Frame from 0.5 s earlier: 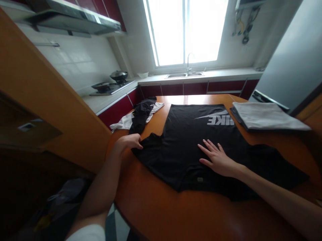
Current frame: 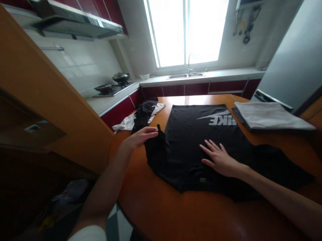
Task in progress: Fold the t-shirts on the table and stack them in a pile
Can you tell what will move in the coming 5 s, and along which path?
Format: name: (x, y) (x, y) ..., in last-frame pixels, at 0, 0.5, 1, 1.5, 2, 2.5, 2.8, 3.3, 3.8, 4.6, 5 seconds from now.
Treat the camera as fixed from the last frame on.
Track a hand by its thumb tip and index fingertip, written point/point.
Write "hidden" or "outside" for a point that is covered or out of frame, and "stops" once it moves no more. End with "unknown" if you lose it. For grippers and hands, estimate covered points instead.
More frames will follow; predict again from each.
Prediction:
left hand: (160, 135)/(159, 137) (167, 132)/(168, 133) (174, 146)/(178, 138) (179, 148)/(183, 139) (162, 131)/(165, 129) (171, 152)/(177, 142) (162, 173)/(179, 147) (161, 173)/(177, 144) (167, 137)/(171, 132) (172, 142)/(175, 135) (173, 136)/(176, 132)
right hand: (202, 159)/(200, 146) (203, 157)/(199, 147) (190, 160)/(188, 162) (192, 156)/(188, 158) (193, 156)/(188, 157) stops

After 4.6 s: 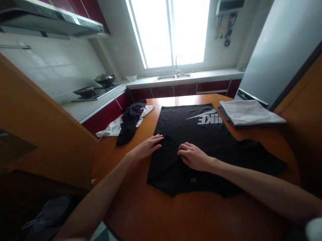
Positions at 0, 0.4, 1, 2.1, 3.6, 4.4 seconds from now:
left hand: (162, 145)/(165, 138) (162, 139)/(166, 134) (160, 135)/(162, 132) (154, 134)/(158, 132) (159, 139)/(162, 138) (153, 170)/(159, 143)
right hand: (182, 157)/(179, 158) (182, 156)/(178, 157) (182, 156)/(178, 156) (235, 165)/(229, 160) (251, 174)/(247, 169) (251, 175)/(249, 171)

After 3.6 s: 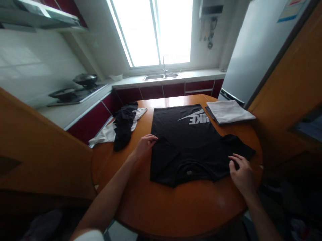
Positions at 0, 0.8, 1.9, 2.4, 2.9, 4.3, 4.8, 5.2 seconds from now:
black Nike t-shirt: (184, 139) (185, 138) (180, 135) stops
left hand: (156, 142)/(159, 141) (153, 170)/(156, 145) (167, 152)/(169, 146) (166, 150)/(168, 145) (165, 148)/(166, 144) (202, 156)/(204, 158) (217, 148)/(225, 146) (223, 158)/(230, 147)
right hand: (231, 161)/(228, 158) (232, 163)/(230, 160) (250, 150)/(252, 149) (248, 139)/(251, 140) (223, 139)/(219, 138) (212, 134)/(214, 135) (222, 131)/(219, 130) (232, 168)/(231, 156)

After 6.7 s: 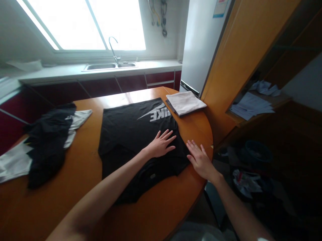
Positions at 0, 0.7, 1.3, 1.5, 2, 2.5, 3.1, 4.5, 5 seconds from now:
left hand: (175, 148)/(177, 137) (108, 146)/(112, 142) (97, 148)/(102, 144) (99, 148)/(104, 144) (94, 149)/(99, 145) (93, 150)/(98, 146) (97, 148)/(101, 146) (98, 149)/(103, 146) (99, 149)/(104, 146)
right hand: (187, 155)/(185, 142) (173, 135)/(171, 128) (182, 130)/(178, 124) (184, 131)/(179, 125) (173, 136)/(169, 129) (166, 135)/(162, 129) (164, 139)/(163, 132) (170, 129)/(168, 128) (171, 129)/(169, 128)

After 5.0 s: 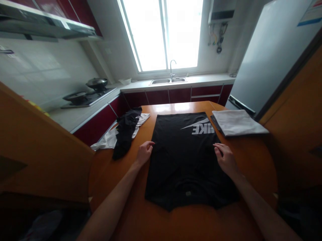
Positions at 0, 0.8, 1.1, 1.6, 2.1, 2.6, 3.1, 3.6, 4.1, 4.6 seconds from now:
black Nike t-shirt: (185, 150) (185, 150) (185, 150) (185, 150) (186, 150) (186, 149) (186, 151) (186, 177) (185, 157) (184, 153)
left hand: (152, 146)/(155, 144) (164, 184)/(167, 181) (160, 198)/(168, 193) (158, 210)/(166, 202) (163, 208)/(169, 206) (146, 195)/(161, 187) (148, 199)/(156, 200) (135, 234)/(138, 239) (151, 161)/(151, 158) (155, 151)/(154, 150)
right hand: (215, 148)/(212, 145) (221, 176)/(216, 175) (227, 190)/(221, 182) (225, 196)/(220, 177) (227, 202)/(220, 196) (238, 197)/(224, 190) (241, 197)/(232, 196) (257, 232)/(253, 238) (216, 156)/(215, 157) (211, 147)/(212, 147)

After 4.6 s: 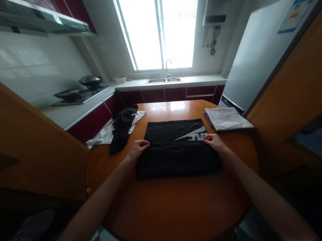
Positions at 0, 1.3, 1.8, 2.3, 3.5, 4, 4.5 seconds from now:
left hand: (151, 145)/(150, 145) (162, 159)/(162, 148) (165, 157)/(165, 147) (168, 160)/(169, 149) (154, 152)/(155, 145) (138, 178)/(141, 172) (136, 181)/(142, 176)
right hand: (203, 141)/(204, 141) (199, 152)/(201, 143) (194, 151)/(196, 142) (185, 151)/(188, 142) (204, 146)/(199, 138) (216, 174)/(208, 162) (219, 177)/(212, 166)

